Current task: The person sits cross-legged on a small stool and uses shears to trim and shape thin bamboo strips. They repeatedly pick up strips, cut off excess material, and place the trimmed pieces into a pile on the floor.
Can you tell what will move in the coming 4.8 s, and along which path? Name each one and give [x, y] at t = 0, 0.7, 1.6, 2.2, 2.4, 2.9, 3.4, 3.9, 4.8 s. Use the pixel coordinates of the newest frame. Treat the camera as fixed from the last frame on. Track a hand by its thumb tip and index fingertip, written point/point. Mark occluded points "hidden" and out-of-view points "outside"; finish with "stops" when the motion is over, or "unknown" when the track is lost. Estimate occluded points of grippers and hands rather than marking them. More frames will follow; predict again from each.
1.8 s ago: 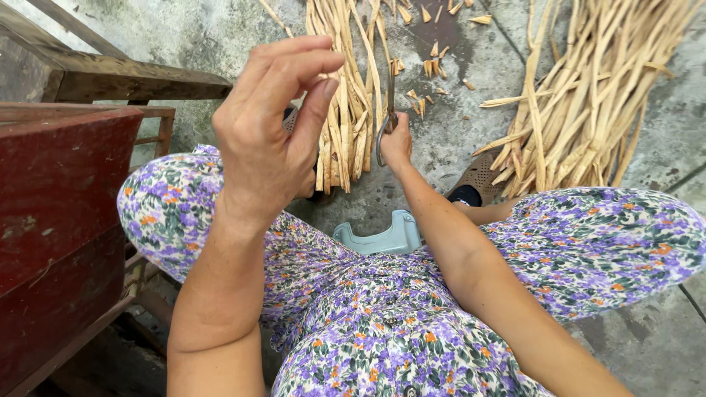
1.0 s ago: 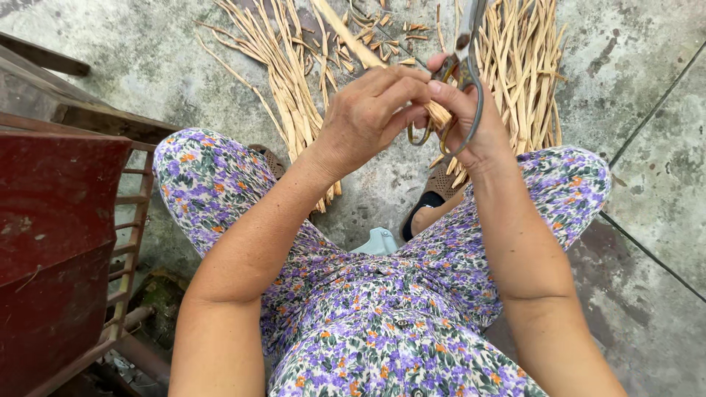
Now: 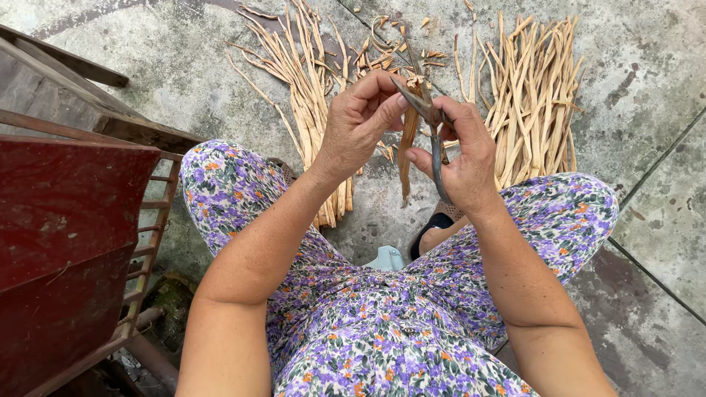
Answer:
metal shears: [432, 116] [428, 117] [428, 121] [449, 105] [471, 108] [537, 137] [391, 178] [365, 194] [424, 119]
tan bamboo strip: [407, 138] [405, 144] [405, 143] [421, 110] [451, 95] [539, 125] hidden hidden hidden
tan bamboo strip with curled tip: hidden hidden hidden hidden hidden hidden [367, 133] [367, 133] [405, 129]
left hand: [403, 100]/[408, 94] [400, 98]/[404, 100] [400, 99]/[405, 99] [456, 188]/[466, 177] [450, 181]/[464, 171] [409, 108]/[412, 100] unknown
right hand: [401, 154]/[434, 104] [402, 156]/[430, 109] [405, 154]/[427, 113] [434, 123]/[429, 114] [448, 124]/[459, 106] [526, 151]/[538, 141] [386, 181]/[388, 168] [356, 201]/[369, 191] [407, 135]/[421, 110]

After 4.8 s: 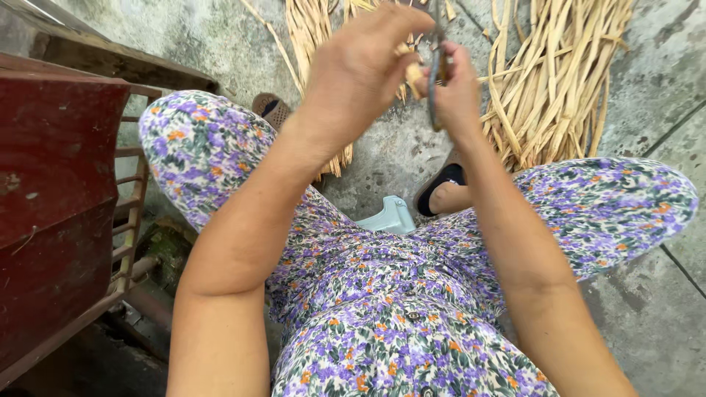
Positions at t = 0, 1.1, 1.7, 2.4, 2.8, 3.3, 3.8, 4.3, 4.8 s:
metal shears: [438, 61] [582, 59] [597, 46] [583, 54] [580, 51] [497, 73] stops
tan bamboo strip with curled tip: [413, 72] [478, 70] [453, 106] [435, 117] [449, 107] [445, 89] [443, 96] [450, 98] [441, 94]
left hand: [409, 57]/[420, 25] [489, 103]/[486, 78] [482, 99]/[491, 81] [486, 95]/[475, 81] [485, 89]/[481, 77] [457, 50]/[456, 40] [459, 59]/[455, 52] [467, 67]/[462, 44] [459, 63]/[456, 44]
right hand: [415, 80]/[434, 48] [508, 79]/[560, 43] [521, 74]/[567, 29] [507, 92]/[555, 32] [506, 89]/[548, 32] [444, 126]/[495, 49] [444, 127]/[495, 52] [446, 120]/[493, 55] [445, 124]/[501, 54]

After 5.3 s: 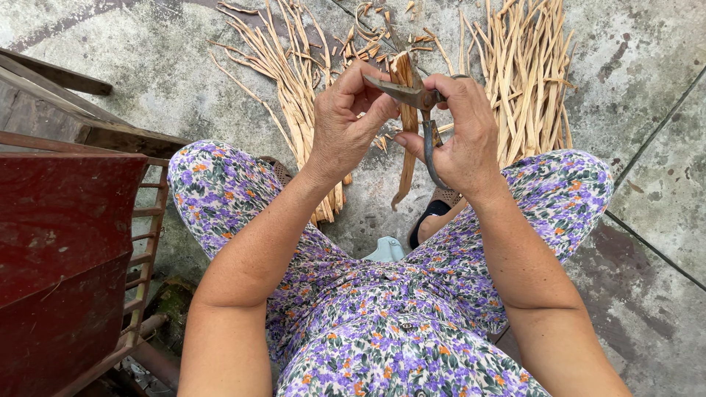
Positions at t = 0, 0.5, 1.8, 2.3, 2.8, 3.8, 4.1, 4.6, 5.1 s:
metal shears: [427, 101] [422, 105] [510, 98] [530, 118] [368, 151] [393, 83] [437, 24] [444, 51] [411, 90]
tan bamboo strip with curled tip: [410, 130] [411, 133] [489, 112] [515, 126] hidden hidden hidden hidden hidden
wide tan bamboo strip: hidden hidden hidden hidden [320, 32] [309, 33] [253, 18] [246, 54] [387, 44]
left hand: [396, 96]/[391, 90] [397, 94]/[390, 94] [423, 123]/[426, 115] [288, 39]/[284, 47] [250, 43]/[251, 39] [281, 45]/[279, 35] [364, 73]/[362, 46] [375, 72]/[374, 52] [374, 64]/[379, 50]
right hand: [394, 138]/[426, 82] [390, 143]/[420, 88] [476, 84]/[486, 86] [523, 125]/[531, 111] [368, 157]/[374, 146] [391, 92]/[396, 72] [424, 46]/[430, 10] [414, 69]/[430, 33] [384, 110]/[409, 59]

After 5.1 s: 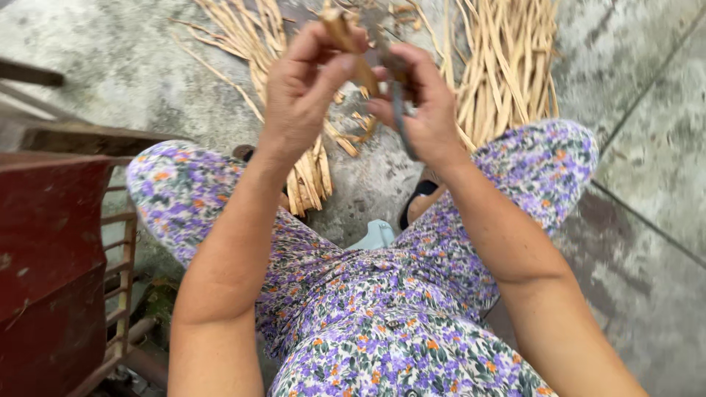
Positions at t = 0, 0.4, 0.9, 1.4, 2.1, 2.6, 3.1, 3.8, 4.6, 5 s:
metal shears: [396, 83] [388, 87] [410, 79] [395, 83] [391, 84] [391, 82] [393, 85] [408, 80] [414, 81] [417, 78]
wide tan bamboo strip: [359, 64] [407, 73] [364, 90] [341, 115] [339, 121] [313, 128] [318, 122] hidden [271, 100] [278, 100]
left hand: [352, 59]/[357, 42] [364, 61]/[359, 40] [352, 63]/[352, 45] [355, 72]/[359, 53] [357, 67]/[362, 63] [359, 65]/[365, 62] [353, 60]/[356, 53] [332, 41]/[322, 19] [338, 89]/[357, 103] [345, 94]/[354, 110]
right hand: [367, 105]/[392, 47] [362, 115]/[380, 69] [375, 112]/[401, 61] [367, 125]/[395, 64] [365, 128]/[391, 68] [363, 132]/[390, 67] [369, 122]/[387, 77] [379, 122]/[384, 90] [399, 114]/[398, 80] [395, 109]/[400, 78]

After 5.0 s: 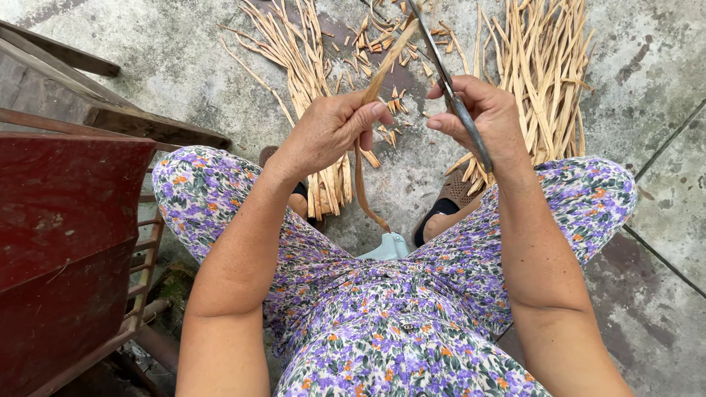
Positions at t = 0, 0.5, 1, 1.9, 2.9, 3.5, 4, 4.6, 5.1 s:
metal shears: [451, 97] [446, 98] [416, 137] [533, 131] [384, 152] [461, 45] [523, 88] [450, 116] [445, 116]
wide tan bamboo strip: [367, 101] [348, 118] [373, 119] [524, 119] hidden hidden hidden hidden hidden
long tan bamboo strip: [370, 157] [370, 157] [370, 157] [370, 157] [370, 157] [401, 78] [469, 133] [418, 142] [420, 156]
left hand: [382, 106]/[388, 122] [357, 82]/[370, 99] [350, 39]/[366, 52] [264, 46]/[260, 55] [282, 54]/[275, 35] [414, 96]/[413, 61] [453, 119]/[454, 97] [406, 95]/[409, 77] [410, 101]/[409, 87]
right hand: [427, 125]/[434, 96] [418, 118]/[425, 101] [408, 159]/[400, 145] [523, 136]/[538, 126] [382, 161]/[392, 145] [442, 81]/[458, 51] [491, 108]/[509, 72] [424, 170]/[455, 102] [418, 166]/[447, 102]

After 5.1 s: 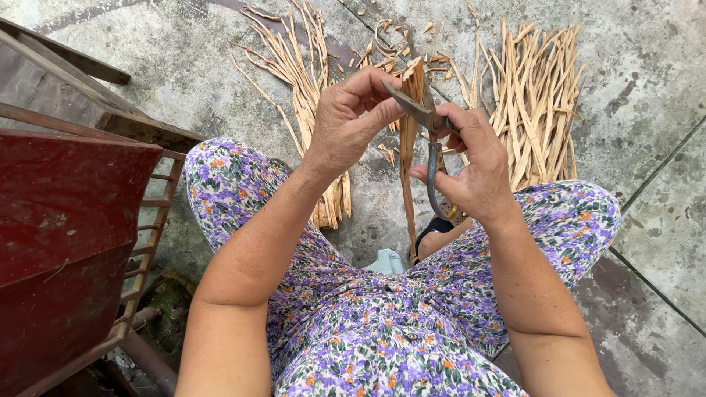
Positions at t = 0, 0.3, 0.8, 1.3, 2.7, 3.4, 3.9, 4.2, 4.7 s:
metal shears: [435, 124] [428, 125] [426, 120] [432, 119] [384, 214] [454, 119] [455, 121] [394, 153] [379, 169]
long tan bamboo strip: [407, 149] [405, 150] [401, 150] [403, 157] [325, 117] [380, 83] [377, 84] [359, 121] [368, 149]
left hand: [401, 107]/[401, 94] [400, 100]/[399, 96] [397, 98]/[397, 91] [408, 108]/[408, 101] [306, 44]/[318, 31] [368, 105]/[369, 95] [367, 103]/[373, 100] [357, 78]/[367, 85] [335, 60]/[348, 69]
right hand: [408, 171]/[437, 109] [404, 168]/[432, 111] [407, 166]/[434, 110] [406, 169]/[437, 108] [378, 229]/[368, 199] [431, 143]/[439, 111] [424, 143]/[435, 116] [373, 183]/[381, 141] [375, 196]/[365, 168]

